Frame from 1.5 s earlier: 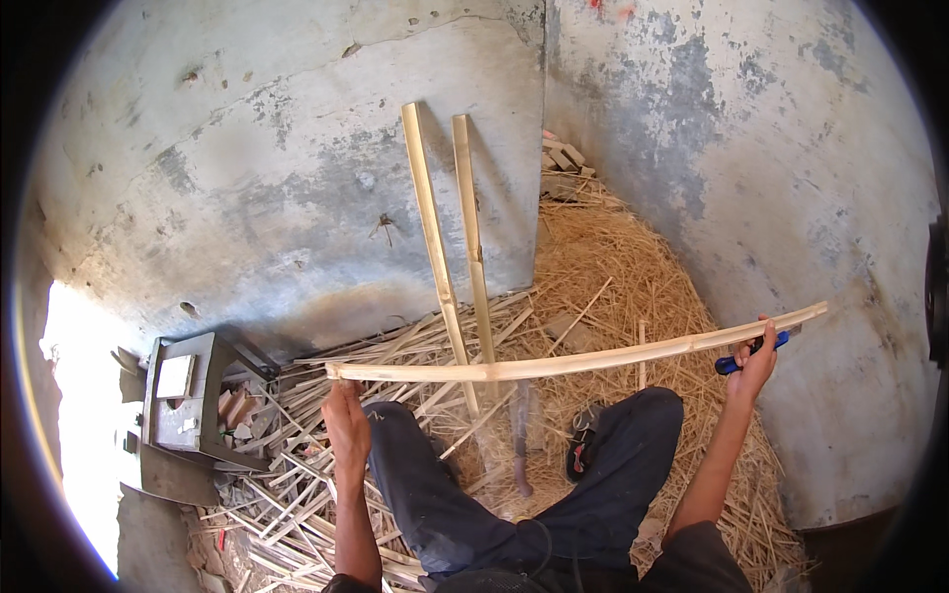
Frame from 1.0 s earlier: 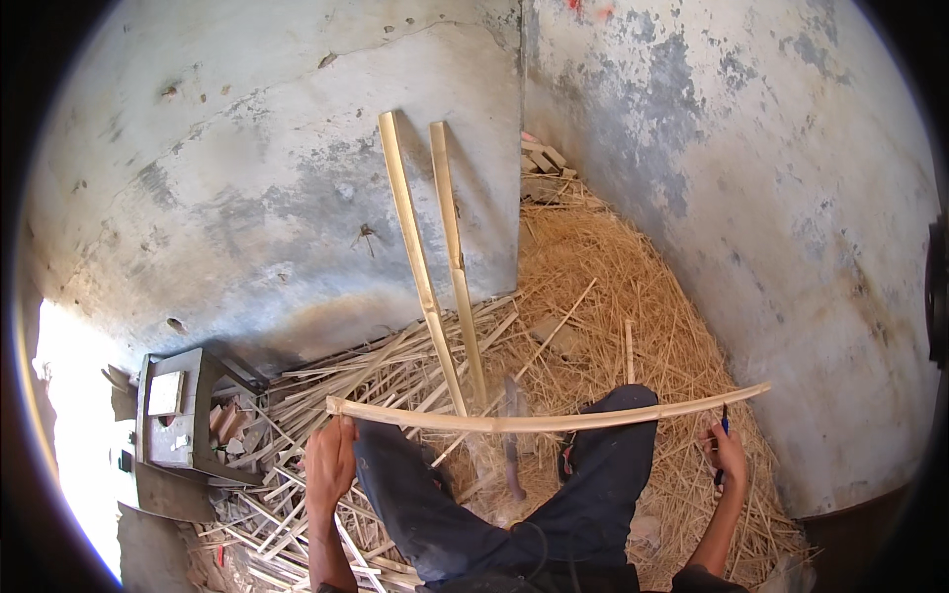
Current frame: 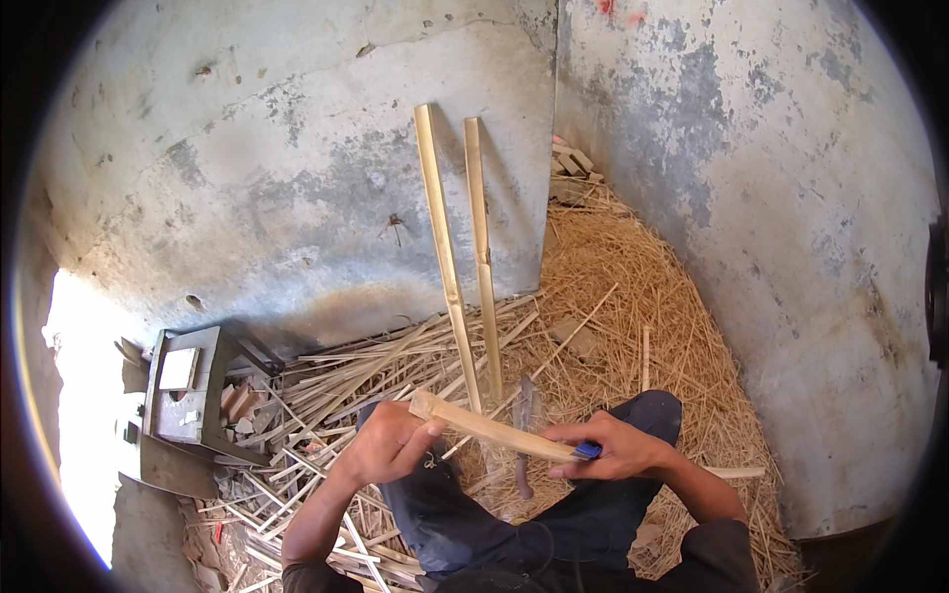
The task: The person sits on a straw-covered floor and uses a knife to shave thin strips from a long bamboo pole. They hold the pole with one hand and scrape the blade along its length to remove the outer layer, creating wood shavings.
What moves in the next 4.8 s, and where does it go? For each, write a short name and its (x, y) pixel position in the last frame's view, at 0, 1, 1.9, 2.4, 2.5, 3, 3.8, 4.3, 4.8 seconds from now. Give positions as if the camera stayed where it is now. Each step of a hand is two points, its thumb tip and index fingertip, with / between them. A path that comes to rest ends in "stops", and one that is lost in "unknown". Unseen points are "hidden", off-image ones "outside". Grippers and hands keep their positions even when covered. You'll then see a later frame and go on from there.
long bamboo strip: (549, 449) (664, 393) (666, 200) (574, 199) (546, 263) (636, 264) (621, 198) (562, 198) (581, 196)
blue utility knife: (587, 449) (683, 388) (692, 231) (602, 212) (563, 274) (581, 328) (581, 371) (575, 397) (550, 395)
left hand: (440, 427)/(419, 444) (327, 339)/(330, 347) (488, 352)/(489, 294) (405, 329)/(347, 254) (404, 347)/(357, 263) (482, 399)/(458, 395) (535, 415)/(520, 409) (516, 416)/(523, 424) (518, 417)/(523, 430)
right hand: (557, 476)/(531, 439) (657, 403)/(628, 374) (646, 228)/(652, 161) (576, 228)/(554, 183) (553, 287)/(520, 252) (567, 318)/(556, 285) (540, 375)/(537, 349) (559, 415)/(570, 384) (539, 413)/(551, 382)

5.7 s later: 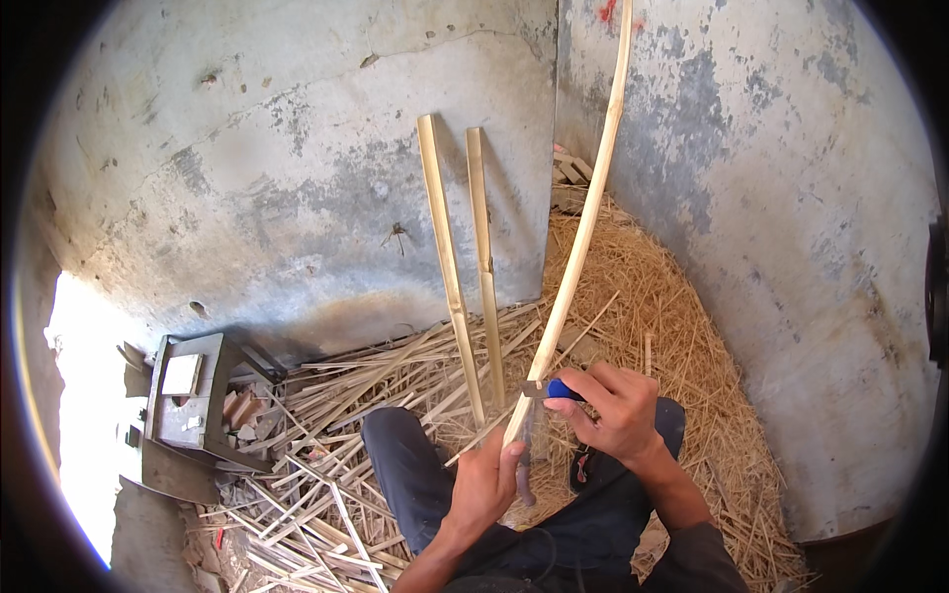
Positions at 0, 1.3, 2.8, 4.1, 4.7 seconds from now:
long bamboo strip: (589, 219) (570, 228) (602, 245) (667, 288) (629, 286)
blue utility knife: (559, 390) (551, 388) (599, 384) (676, 363) (650, 356)
thin bamboo shaving: hidden hidden (582, 378) (661, 349) (630, 344)
left hand: (518, 437)/(516, 440) (502, 452)/(501, 472) (523, 458)/(525, 470) (536, 471)/(521, 477) (511, 481)/(501, 491)
right hand: (545, 405)/(564, 380) (536, 400)/(550, 374) (563, 385)/(563, 382) (650, 347)/(650, 345) (617, 345)/(618, 345)

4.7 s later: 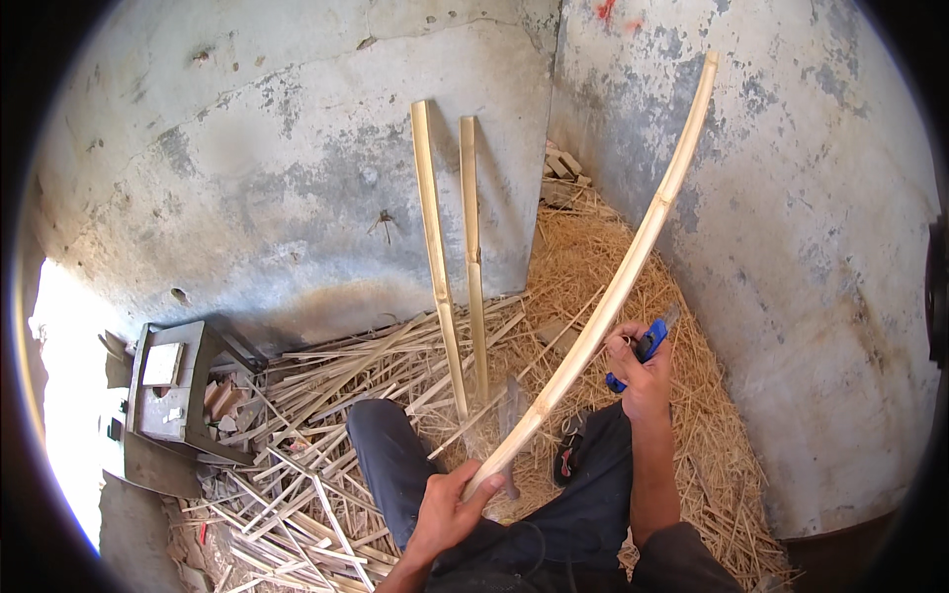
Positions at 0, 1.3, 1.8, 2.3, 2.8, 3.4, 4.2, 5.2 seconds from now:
long bamboo strip: (623, 282) (591, 255) (616, 317) (509, 262) (535, 221) (587, 228) (577, 232) (558, 243)
blue utility knife: (642, 351) (635, 353) (767, 280) (746, 312) (643, 315) (541, 407) (546, 386) (532, 393)
thin bamboo shaving: (623, 339) (614, 337) (749, 256) (718, 296) hidden hidden hidden hidden
left hand: (502, 475)/(491, 486) (494, 457)/(490, 486) (475, 496)/(464, 513) (432, 475)/(431, 503) (469, 435)/(474, 470) (523, 437)/(515, 433) (503, 445)/(498, 448) (487, 457)/(481, 467)
right hand: (611, 340)/(610, 339) (607, 332)/(604, 343) (773, 247)/(765, 248) (741, 285)/(732, 292) (635, 321)/(632, 324) (531, 421)/(541, 393) (534, 396)/(549, 377) (521, 401)/(535, 381)

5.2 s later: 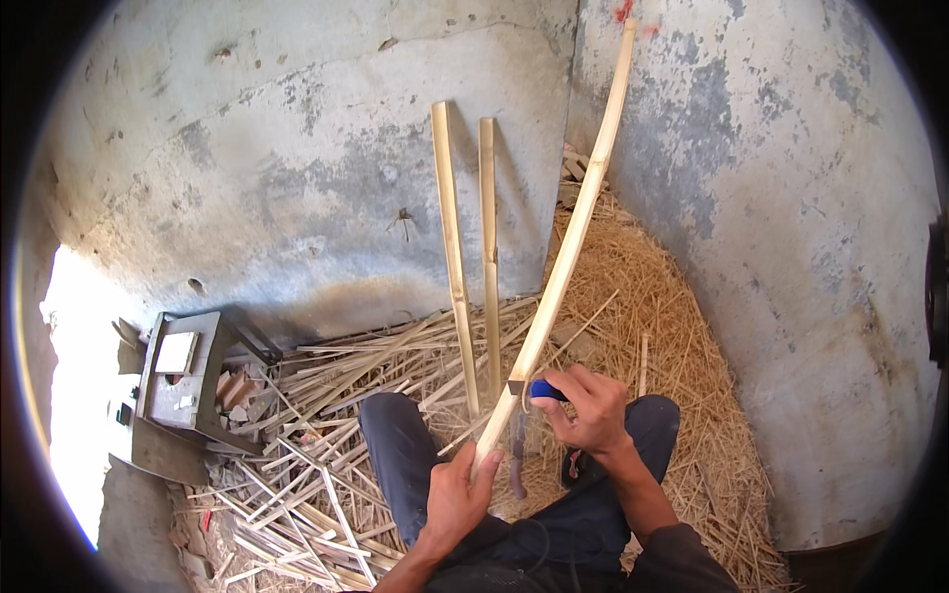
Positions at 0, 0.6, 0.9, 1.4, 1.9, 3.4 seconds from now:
long bamboo strip: (572, 243) (567, 252) (565, 283) (594, 257) (595, 253) (607, 254)
blue utility knife: (543, 390) (563, 369) (633, 345) (593, 387) (580, 381) (591, 381)
left hand: (496, 452)/(489, 462) (501, 469)/(499, 483) (495, 472)/(486, 480) (511, 455)/(492, 462) (514, 451)/(503, 461) (544, 457)/(519, 450)
right hand: (531, 397)/(546, 378) (576, 357)/(585, 345) (611, 342)/(614, 328) (547, 386)/(554, 374) (553, 378)/(552, 378) (565, 389)/(568, 362)

